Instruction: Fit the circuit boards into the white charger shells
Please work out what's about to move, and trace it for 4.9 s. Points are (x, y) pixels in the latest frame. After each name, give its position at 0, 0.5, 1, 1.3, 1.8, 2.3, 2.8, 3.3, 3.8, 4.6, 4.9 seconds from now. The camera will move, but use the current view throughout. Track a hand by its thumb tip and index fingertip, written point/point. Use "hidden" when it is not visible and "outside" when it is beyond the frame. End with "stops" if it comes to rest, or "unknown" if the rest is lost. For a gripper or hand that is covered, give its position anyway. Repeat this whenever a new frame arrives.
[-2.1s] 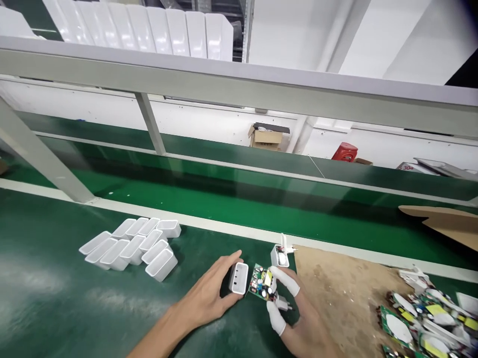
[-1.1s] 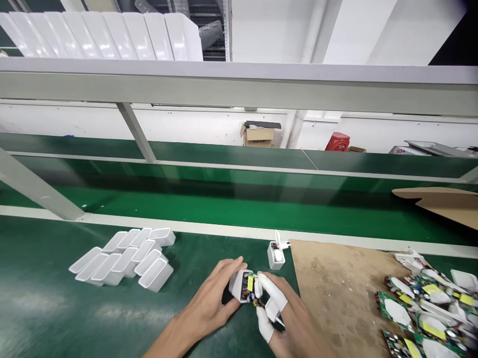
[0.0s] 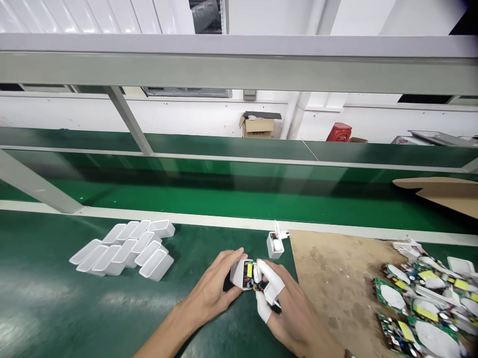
white charger shell: (241, 274) (249, 277) (246, 275) (244, 277) (244, 275) (245, 277) (246, 279) (242, 279) (246, 283) (266, 244) (270, 244)
circuit board with white plug cap: (252, 274) (251, 275) (246, 274) (244, 275) (245, 273) (245, 275) (246, 277) (241, 273) (253, 258) (267, 239) (271, 239)
left hand: (240, 281)/(245, 250) (241, 292)/(245, 252) (243, 293)/(237, 244) (243, 298)/(231, 242) (245, 294)/(232, 243) (237, 279)/(237, 252) (239, 280)/(239, 264) (247, 299)/(231, 245) (252, 300)/(239, 264) (265, 253)/(263, 220) (286, 316)/(296, 305)
right hand: (270, 295)/(259, 262) (266, 289)/(255, 267) (259, 286)/(246, 275) (261, 286)/(244, 278) (261, 287)/(245, 275) (255, 289)/(239, 270) (253, 291)/(252, 267) (250, 279)/(243, 264) (254, 276)/(240, 277) (291, 253)/(291, 236) (304, 256)/(305, 239)

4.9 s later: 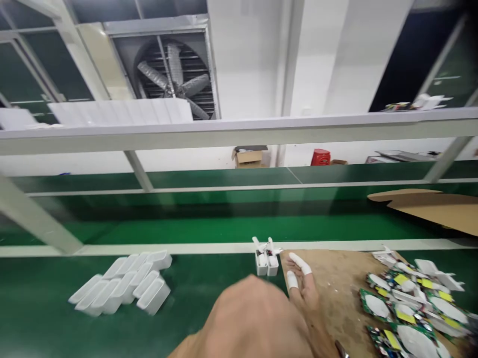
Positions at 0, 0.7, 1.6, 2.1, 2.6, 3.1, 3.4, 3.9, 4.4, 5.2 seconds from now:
white charger shell: (159, 260) hidden (228, 282) (228, 285) (228, 287) stops
circuit board with white plug cap: (376, 305) hidden (373, 310) (360, 286) (248, 318) (249, 320) (249, 317) (249, 318) (247, 312) (250, 289)
left hand: (263, 313)/(270, 302) (178, 268)/(182, 258) (234, 290)/(233, 264) (235, 290)/(231, 261) (231, 298)/(229, 264) (237, 309)/(233, 268) (254, 347)/(246, 305) (254, 337)/(246, 310) (245, 317)/(247, 299) (233, 309)/(224, 261)
right hand: (288, 271)/(289, 255) (275, 293)/(272, 273) (359, 298)/(345, 280) (365, 286)/(354, 266) (262, 302)/(256, 284) (264, 333)/(259, 325) (271, 333)/(259, 323) (265, 329)/(254, 312) (259, 316)/(257, 291) (264, 301)/(251, 273)

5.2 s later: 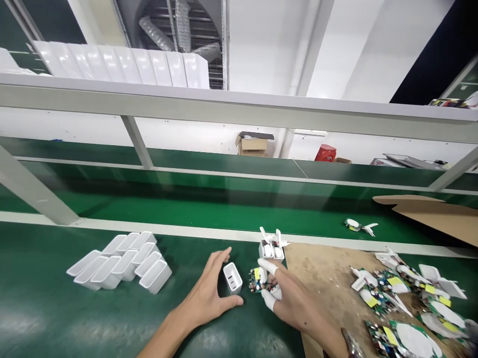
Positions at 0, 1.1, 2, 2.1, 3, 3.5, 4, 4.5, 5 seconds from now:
white charger shell: (232, 277) (238, 277) (241, 280) (241, 280) (244, 286) (246, 283) (248, 285) (249, 285) (240, 288)
circuit board with white plug cap: (258, 279) (252, 279) (252, 278) (253, 278) (251, 284) (247, 281) (249, 282) (250, 283) (242, 273)
left hand: (237, 296)/(231, 249) (237, 287)/(246, 257) (239, 288)/(248, 260) (239, 288)/(249, 261) (246, 296)/(252, 268) (242, 290)/(245, 261) (237, 283)/(238, 264) (237, 282)/(238, 265) (253, 299)/(238, 260)
right hand: (271, 292)/(258, 263) (270, 294)/(260, 264) (269, 302)/(258, 263) (269, 302)/(259, 263) (259, 301)/(256, 266) (256, 293)/(242, 279) (258, 294)/(246, 280) (254, 296)/(249, 273) (250, 283)/(239, 286)

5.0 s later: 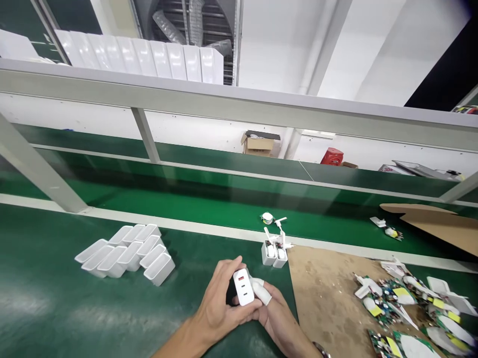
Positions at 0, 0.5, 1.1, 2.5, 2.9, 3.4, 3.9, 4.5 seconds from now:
white charger shell: (243, 286) (238, 267) (260, 253) stops
circuit board with white plug cap: (245, 272) (239, 263) (261, 248) stops
white charger shell: (159, 268) (159, 268) (159, 268) (176, 269) (238, 275) (231, 278) (231, 286) (240, 281)
circuit board with white plug cap: (267, 218) (267, 218) (267, 218) (243, 327) (255, 300) (260, 276) (268, 265) (257, 277)
left hand: (256, 298)/(243, 259) (237, 277)/(233, 247) (244, 232)/(248, 218) (178, 275)/(176, 278) (242, 297)/(238, 273) (239, 306)/(239, 257) (238, 313)/(239, 267) (246, 289)/(251, 263)
right hand: (254, 282)/(242, 284) (276, 276)/(268, 263) (304, 264)/(305, 246) (252, 333)/(237, 303) (267, 309)/(255, 281) (274, 288)/(267, 265) (277, 282)/(276, 257) (273, 302)/(261, 275)

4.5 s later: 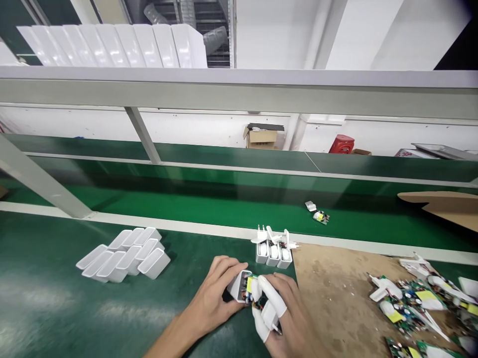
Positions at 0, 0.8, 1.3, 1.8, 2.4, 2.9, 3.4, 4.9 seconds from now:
white charger shell: (239, 286) (241, 289) (247, 292) (249, 288) (250, 287) (247, 289) (244, 280) (253, 298)
circuit board with white plug cap: (252, 289) (252, 289) (249, 290) (250, 285) (251, 285) (248, 286) (246, 278) hidden
circuit board with white plug cap: (321, 217) (321, 217) (321, 217) (321, 217) (321, 217) (321, 217) (288, 203) (335, 307)
left hand: (246, 294)/(250, 267) (250, 298)/(252, 267) (248, 302)/(251, 264) (247, 301)/(240, 255) (243, 294)/(241, 257) (256, 215)/(256, 207) (280, 205)/(280, 197) (252, 314)/(240, 270)
right hand: (274, 311)/(259, 283) (269, 308)/(260, 276) (264, 299)/(254, 283) (269, 305)/(248, 292) (260, 302)/(245, 282) (253, 298)/(244, 286) (253, 289)/(249, 277) (260, 286)/(249, 285)

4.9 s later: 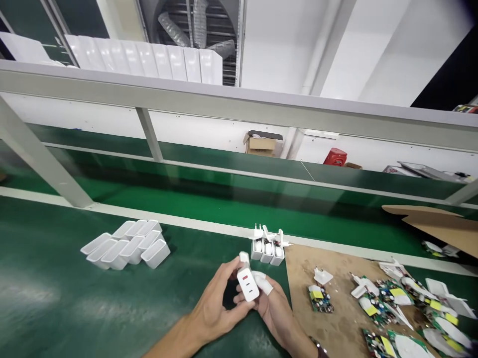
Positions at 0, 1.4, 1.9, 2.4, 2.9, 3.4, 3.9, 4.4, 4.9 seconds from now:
white charger shell: (248, 284) (247, 248) stops
circuit board with white plug cap: (320, 298) (320, 298) (320, 298) (319, 295) (280, 316) (263, 322) (246, 290) (244, 282) (245, 284)
white charger shell: (155, 254) (155, 254) (178, 259) (233, 274) (222, 268) (223, 271) (222, 273) (229, 280) (234, 283)
left hand: (247, 299)/(239, 258) (241, 261)/(239, 233) (184, 258)/(184, 263) (238, 290)/(242, 272) (225, 285)/(229, 268) (224, 286)/(230, 268) (226, 296)/(225, 249) (228, 290)/(231, 249) (230, 290)/(235, 250)
right hand: (255, 274)/(245, 275) (242, 308)/(233, 284) (242, 312)/(234, 285) (324, 309)/(307, 281) (297, 342)/(265, 310) (273, 330)/(249, 298) (261, 302)/(244, 275) (257, 294)/(250, 269) (256, 298)/(252, 263)

